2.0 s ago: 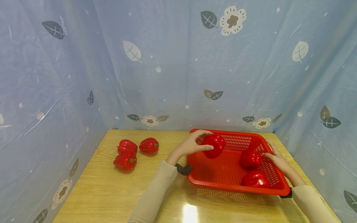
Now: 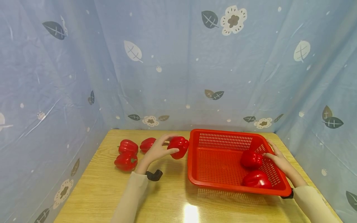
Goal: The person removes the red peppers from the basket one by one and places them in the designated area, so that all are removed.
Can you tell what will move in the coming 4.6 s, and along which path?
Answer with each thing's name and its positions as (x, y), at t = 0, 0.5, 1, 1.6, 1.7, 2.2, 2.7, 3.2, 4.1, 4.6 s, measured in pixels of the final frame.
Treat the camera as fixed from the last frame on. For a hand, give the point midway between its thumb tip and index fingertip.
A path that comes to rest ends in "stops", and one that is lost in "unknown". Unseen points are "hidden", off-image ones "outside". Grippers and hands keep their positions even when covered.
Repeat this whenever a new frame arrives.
red bell pepper: (178, 147) (168, 148) (162, 152) (155, 153) (154, 153) (150, 153) (147, 155) (146, 157) stops
left hand: (179, 143) (169, 145) (162, 148) (156, 150) (155, 150) (151, 150) (149, 153) (149, 155) stops

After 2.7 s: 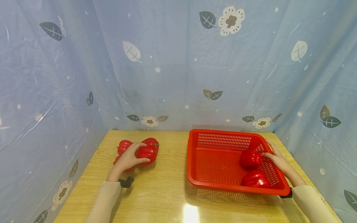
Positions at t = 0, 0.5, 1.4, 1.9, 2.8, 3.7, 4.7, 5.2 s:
left hand: (148, 154) (148, 156) (147, 157) (147, 157) (152, 152) (167, 151) (187, 145) (200, 145)

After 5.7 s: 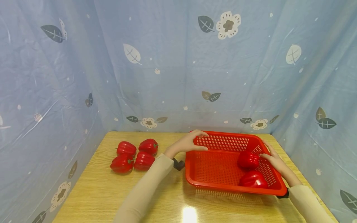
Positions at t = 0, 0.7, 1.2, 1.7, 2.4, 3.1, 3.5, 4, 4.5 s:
left hand: (209, 144) (225, 146) (234, 152) (241, 153) (251, 156) (253, 160) (252, 159) (252, 158) (253, 153)

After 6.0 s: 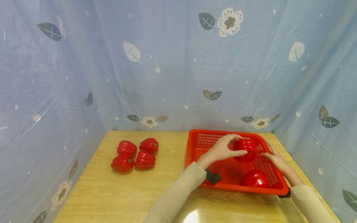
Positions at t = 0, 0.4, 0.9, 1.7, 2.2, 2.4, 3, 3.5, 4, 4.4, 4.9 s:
red bell pepper: (244, 150) (242, 150) (238, 148) (228, 145) (221, 143) (217, 143) (208, 141) (198, 142) (189, 142) (183, 145) (178, 150)
left hand: (246, 146) (243, 147) (240, 144) (228, 141) (221, 139) (217, 139) (208, 138) (198, 138) (188, 138) (183, 142) (178, 146)

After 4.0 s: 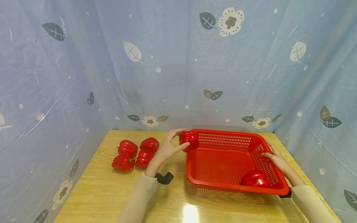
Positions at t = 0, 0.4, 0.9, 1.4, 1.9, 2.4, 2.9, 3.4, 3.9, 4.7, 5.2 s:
red bell pepper: (189, 141) (183, 145) (178, 149) (175, 155) (171, 161) (163, 168) (157, 172) (150, 173) (146, 171) (147, 171) (152, 171)
left hand: (189, 138) (184, 141) (179, 146) (176, 152) (172, 159) (166, 165) (162, 170) (154, 171) (150, 169) stops

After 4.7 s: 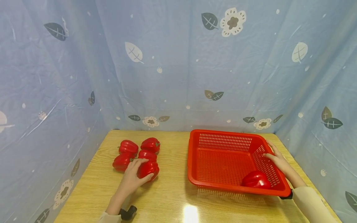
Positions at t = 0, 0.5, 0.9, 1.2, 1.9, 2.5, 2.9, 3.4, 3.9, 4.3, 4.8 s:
left hand: (151, 169) (152, 171) (151, 173) (147, 173) (149, 168) (163, 161) (176, 159) (188, 158) (200, 156) (207, 157) (214, 159)

